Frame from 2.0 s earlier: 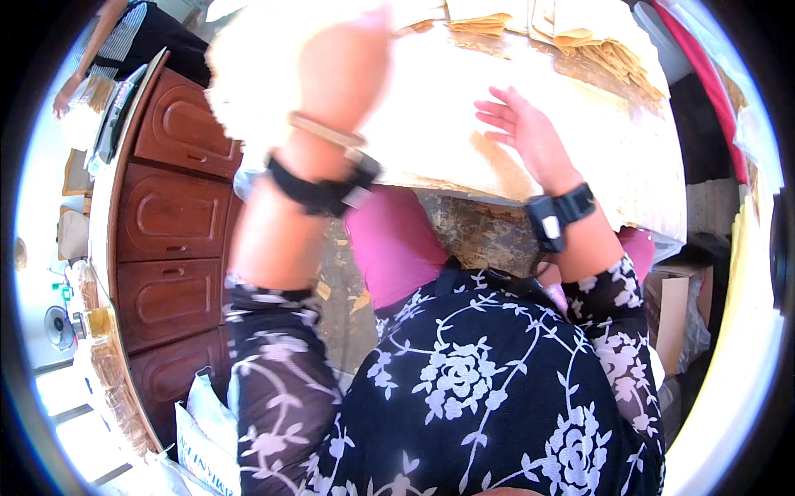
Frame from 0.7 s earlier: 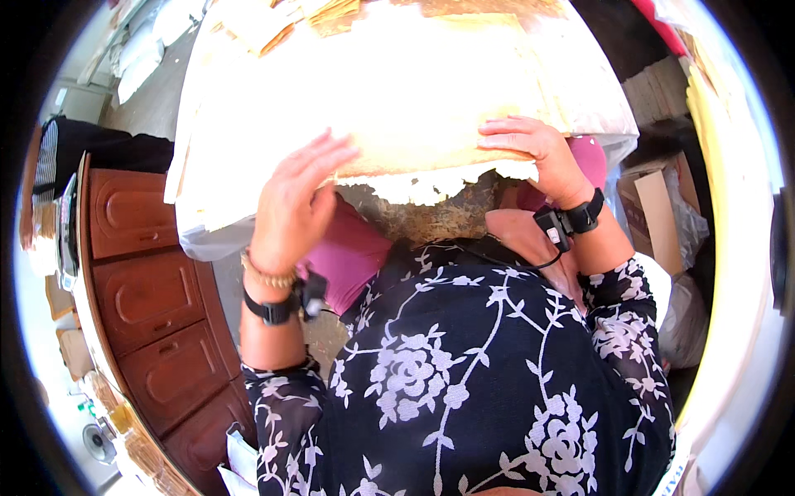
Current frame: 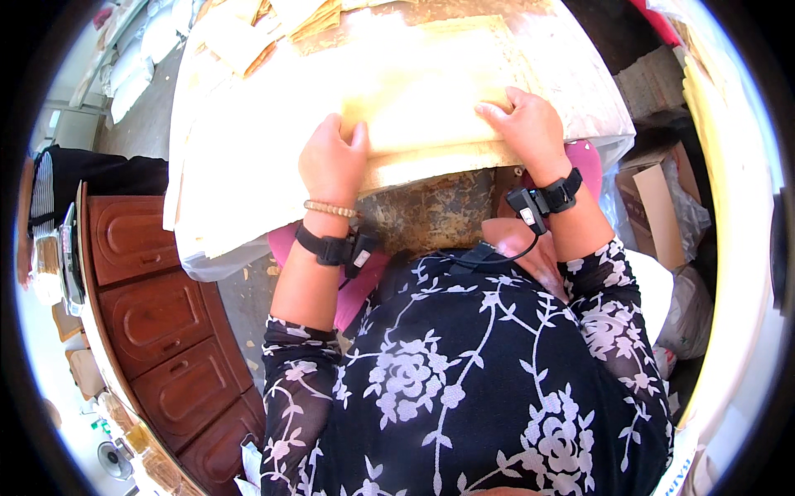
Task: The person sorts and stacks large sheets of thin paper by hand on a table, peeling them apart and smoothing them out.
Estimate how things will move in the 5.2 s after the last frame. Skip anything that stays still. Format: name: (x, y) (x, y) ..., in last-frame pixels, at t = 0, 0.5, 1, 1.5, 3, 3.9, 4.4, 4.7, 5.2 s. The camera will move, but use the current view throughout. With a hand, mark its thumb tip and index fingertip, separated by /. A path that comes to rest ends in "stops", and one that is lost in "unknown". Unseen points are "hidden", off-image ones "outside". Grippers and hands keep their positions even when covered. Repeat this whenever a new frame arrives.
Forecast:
thin pale yellow sheet: (273, 118) (273, 118) (273, 118) (273, 118) (273, 118) (388, 108) (385, 99) (390, 101) (370, 100)
left hand: (362, 125)/(345, 126) (387, 138)/(396, 109) (337, 134)/(337, 149) (390, 132)/(397, 110) (483, 164)/(486, 132) (486, 152)/(479, 135) (470, 120)/(466, 114) (475, 127)/(477, 120) (463, 104)/(462, 99)
right hand: (482, 107)/(498, 97) (477, 130)/(468, 101) (488, 91)/(492, 96) (467, 78)/(481, 69) (590, 108)/(570, 96) (560, 141)/(542, 136) (504, 164)/(503, 148) (493, 171)/(495, 152) (483, 171)/(488, 141)

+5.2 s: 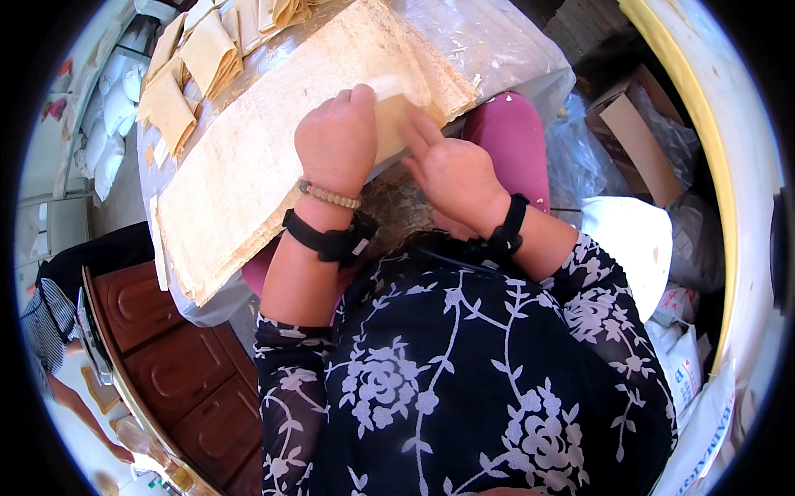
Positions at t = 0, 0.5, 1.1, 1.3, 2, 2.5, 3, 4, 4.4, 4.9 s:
thin pale yellow sheet: (286, 130) (289, 134) (301, 131) (300, 132) (289, 136) (291, 131) (264, 147) (258, 149) (294, 120) (261, 116)
left hand: (369, 103)/(367, 98) (364, 111)/(360, 107) (399, 95)/(405, 81) (395, 99)/(398, 92) (382, 86)/(377, 88) (384, 89)/(379, 87) (346, 87)/(339, 90) (319, 116)/(318, 110) (248, 140)/(243, 135) (214, 163)/(214, 163)
right hand: (415, 162)/(410, 130) (435, 110)/(440, 99) (422, 99)/(428, 100) (421, 105)/(426, 107) (424, 106)/(435, 108) (408, 82)/(421, 81) (400, 75)/(414, 79) (376, 34)/(382, 33) (383, 22)/(393, 23) (333, 91)/(329, 65)

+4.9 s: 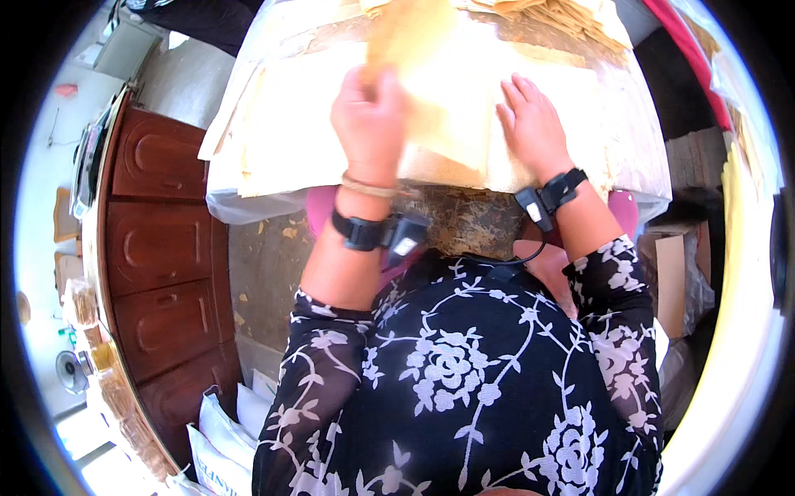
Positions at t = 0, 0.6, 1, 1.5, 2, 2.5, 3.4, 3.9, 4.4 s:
thin pale yellow sheet: (404, 68) (357, 114) (334, 118) (341, 115) (339, 116) (343, 110) (310, 85) (249, 84) (145, 85)
left hand: (377, 78)/(375, 79) (254, 131)/(253, 139) (261, 106)/(250, 114) (377, 152)/(364, 142) (395, 166)/(378, 126) (374, 140)/(372, 120) (271, 56)/(277, 58) (167, 59)/(173, 56) (68, 98)/(75, 90)
right hand: (498, 95)/(504, 72) (475, 99)/(483, 82) (395, 129)/(424, 154) (400, 111)/(420, 149) (396, 106)/(398, 119) (408, 138)/(408, 132) (367, 161)/(349, 139) (369, 162)/(352, 144) (373, 162)/(358, 143)

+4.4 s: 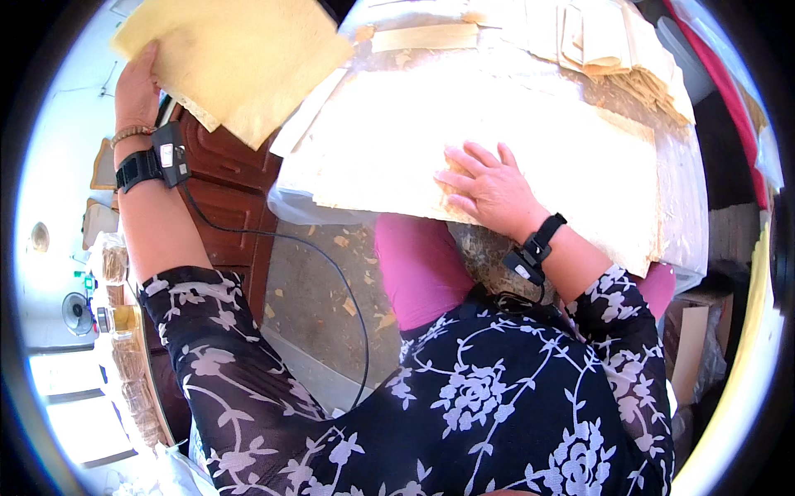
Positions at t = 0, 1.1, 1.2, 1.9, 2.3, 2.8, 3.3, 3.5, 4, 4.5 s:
thin pale yellow sheet: (236, 60) (524, 228) (525, 228) (513, 147) (518, 162) (570, 145) (547, 183) (553, 192) (555, 191) (558, 184)
left hand: (151, 45)/(159, 39) (458, 224)/(492, 204) (460, 224)/(495, 204) (453, 156)/(450, 154) (464, 167)/(466, 154) (471, 163)/(475, 160) (496, 241)/(515, 200) (497, 220)/(491, 168) (489, 177)/(487, 147) (547, 180)/(541, 138)
right hand: (453, 195)/(441, 174) (585, 233)/(579, 217) (583, 234)/(577, 218) (581, 145)/(586, 160) (566, 183)/(541, 192) (598, 155)/(600, 144) (545, 244)/(545, 217) (593, 231)/(614, 208) (597, 240)/(607, 219) (596, 243)/(601, 228)

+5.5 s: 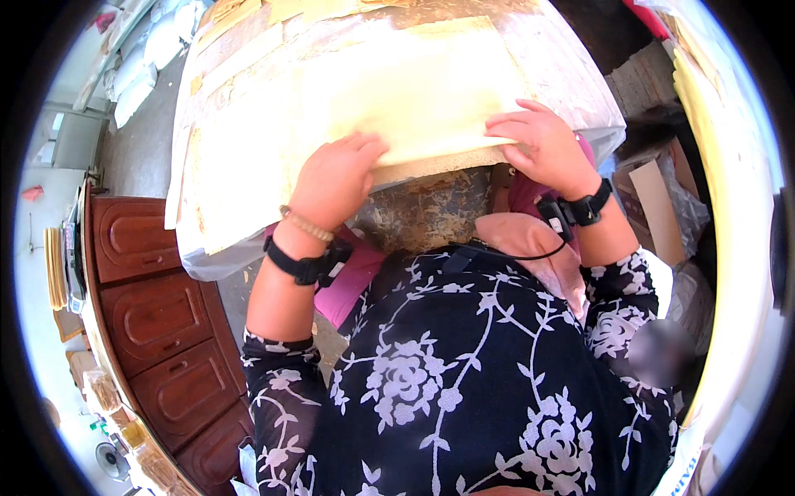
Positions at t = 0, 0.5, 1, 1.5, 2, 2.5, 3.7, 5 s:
thin pale yellow sheet: (422, 105) (419, 112) (431, 116) (429, 125) (429, 129) (347, 123) hidden hidden
thin pale yellow sheet: (273, 124) (273, 124) (273, 124) (273, 124) (273, 124) (273, 124) (371, 107) (355, 111)
left hand: (367, 170)/(385, 138) (345, 144)/(348, 154) (359, 127)/(342, 138) (451, 163)/(435, 110) (413, 130)/(405, 92) (348, 126)/(342, 124) (436, 128)/(439, 136) (445, 99)/(436, 104)
right hand: (509, 144)/(493, 129) (494, 78)/(504, 89) (498, 82)/(511, 91) (438, 128)/(434, 95) (461, 125)/(452, 90) (513, 92)/(506, 71) (550, 119)/(525, 119) (463, 113)/(468, 119)

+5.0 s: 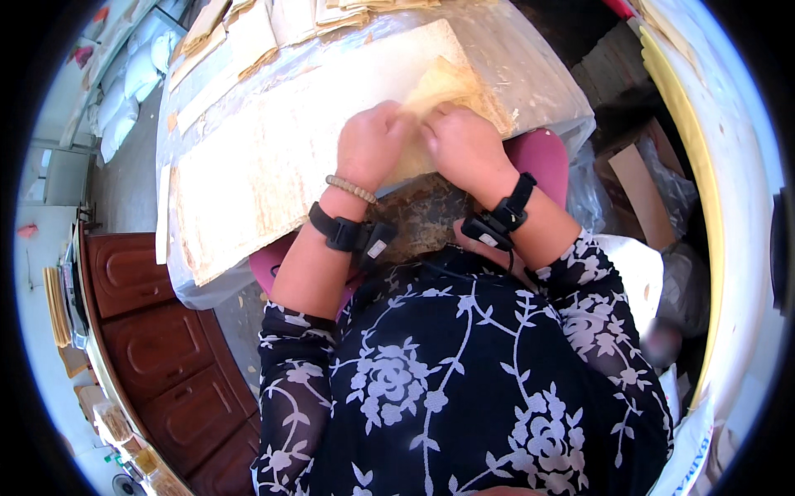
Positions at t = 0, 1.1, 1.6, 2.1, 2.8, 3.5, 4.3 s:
thin pale yellow sheet: (323, 136) (359, 88) (284, 112) (253, 107) (281, 146) (274, 142) (301, 150)
left hand: (408, 115)/(401, 120) (337, 110)/(343, 89) (216, 111)/(226, 117) (184, 56)/(185, 64) (315, 237)/(303, 227) (313, 230)/(292, 216) (231, 269)/(234, 270)
right hand: (426, 126)/(432, 131) (423, 46)/(397, 44) (323, 127)/(327, 95) (337, 141)/(332, 108) (294, 176)/(296, 188) (268, 142)/(280, 150) (318, 185)/(326, 185)

